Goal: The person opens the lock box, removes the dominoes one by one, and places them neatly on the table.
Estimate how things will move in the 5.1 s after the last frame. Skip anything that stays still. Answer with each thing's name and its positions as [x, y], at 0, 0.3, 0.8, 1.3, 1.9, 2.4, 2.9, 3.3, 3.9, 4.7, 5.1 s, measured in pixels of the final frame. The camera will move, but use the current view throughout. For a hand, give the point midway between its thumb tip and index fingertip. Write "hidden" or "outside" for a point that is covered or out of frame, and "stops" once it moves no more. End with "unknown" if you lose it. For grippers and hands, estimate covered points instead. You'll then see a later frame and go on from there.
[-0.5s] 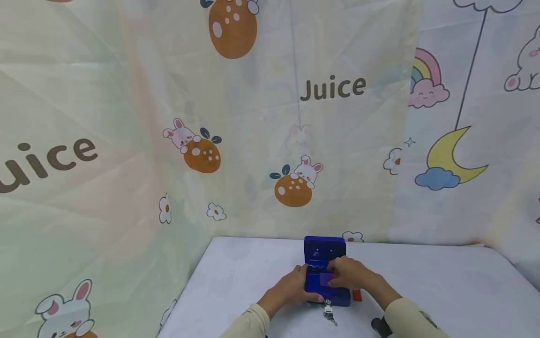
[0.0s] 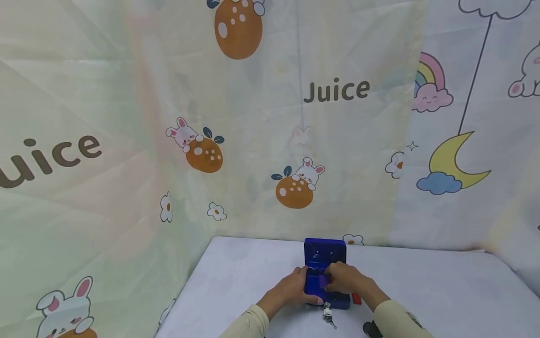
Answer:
purple domino: [323, 281] [324, 281] [322, 280] [320, 281] [315, 282] [312, 283] stops
right hand: [329, 287] [327, 289] [325, 287] [322, 289] [315, 291] [311, 288] stops

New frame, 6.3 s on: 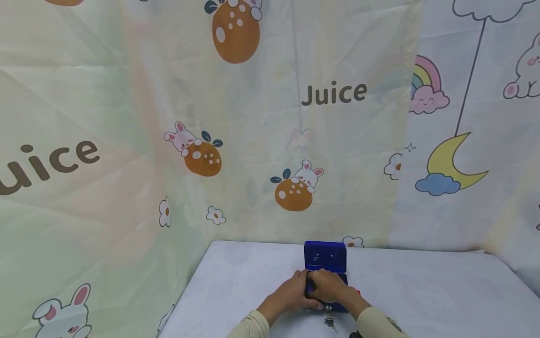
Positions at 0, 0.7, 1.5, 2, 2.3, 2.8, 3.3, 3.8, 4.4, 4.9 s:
purple domino: [310, 285] [313, 285] [318, 284] [321, 282] [322, 281] [325, 281] [331, 279] [336, 278] [343, 278] [347, 279]
right hand: [309, 291] [312, 290] [319, 288] [323, 287] [324, 286] [327, 286] [332, 286] [338, 284] [345, 284] [348, 285]

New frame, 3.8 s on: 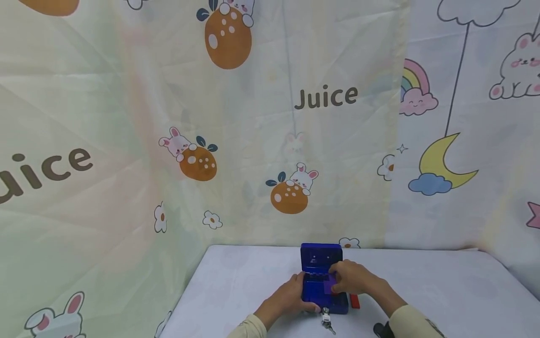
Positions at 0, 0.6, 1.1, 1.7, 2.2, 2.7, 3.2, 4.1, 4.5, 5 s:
purple domino: [332, 280] [339, 279] [343, 280] [348, 282] [355, 285] [360, 291] [363, 296] stops
right hand: [335, 286] [341, 285] [345, 286] [349, 289] [356, 293] [361, 299] [364, 304] stops

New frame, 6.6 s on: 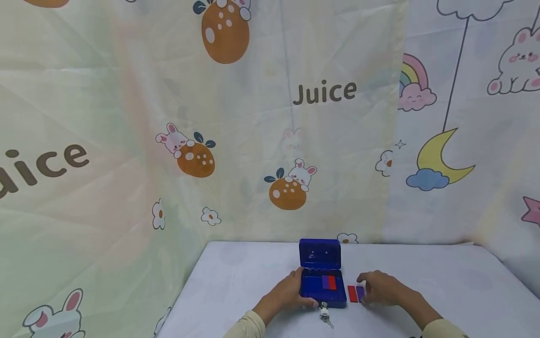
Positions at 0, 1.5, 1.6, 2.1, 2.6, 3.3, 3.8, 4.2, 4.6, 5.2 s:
red domino: [332, 283] [332, 283] [332, 283] [330, 283] [328, 284] [324, 284] [321, 284] [319, 284] [315, 284] [312, 285]
purple domino: [326, 282] [326, 282] [326, 282] [323, 283] [323, 284] [317, 284] [314, 284] [312, 284] [308, 284] [306, 286]
right hand: [363, 297] [334, 288] [334, 288] [331, 288] [331, 289] [327, 290] [324, 291] [319, 291] [314, 291] [311, 291]

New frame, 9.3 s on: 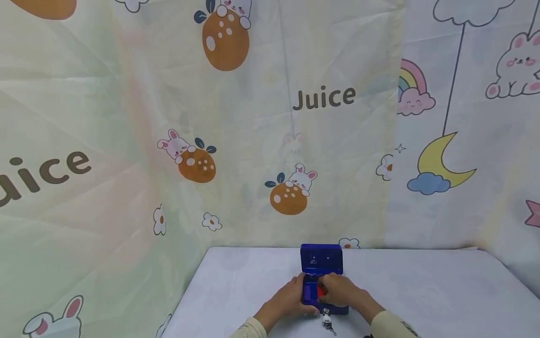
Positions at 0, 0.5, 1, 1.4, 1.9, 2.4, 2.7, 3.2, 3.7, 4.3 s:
red domino: [321, 291] [322, 291] [323, 289] [323, 287] [323, 285] [326, 285] [326, 284] [328, 284] [332, 283] [338, 282]
right hand: [321, 299] [322, 298] [324, 297] [324, 295] [325, 293] [327, 291] [328, 291] [329, 291] [333, 290] [338, 289]

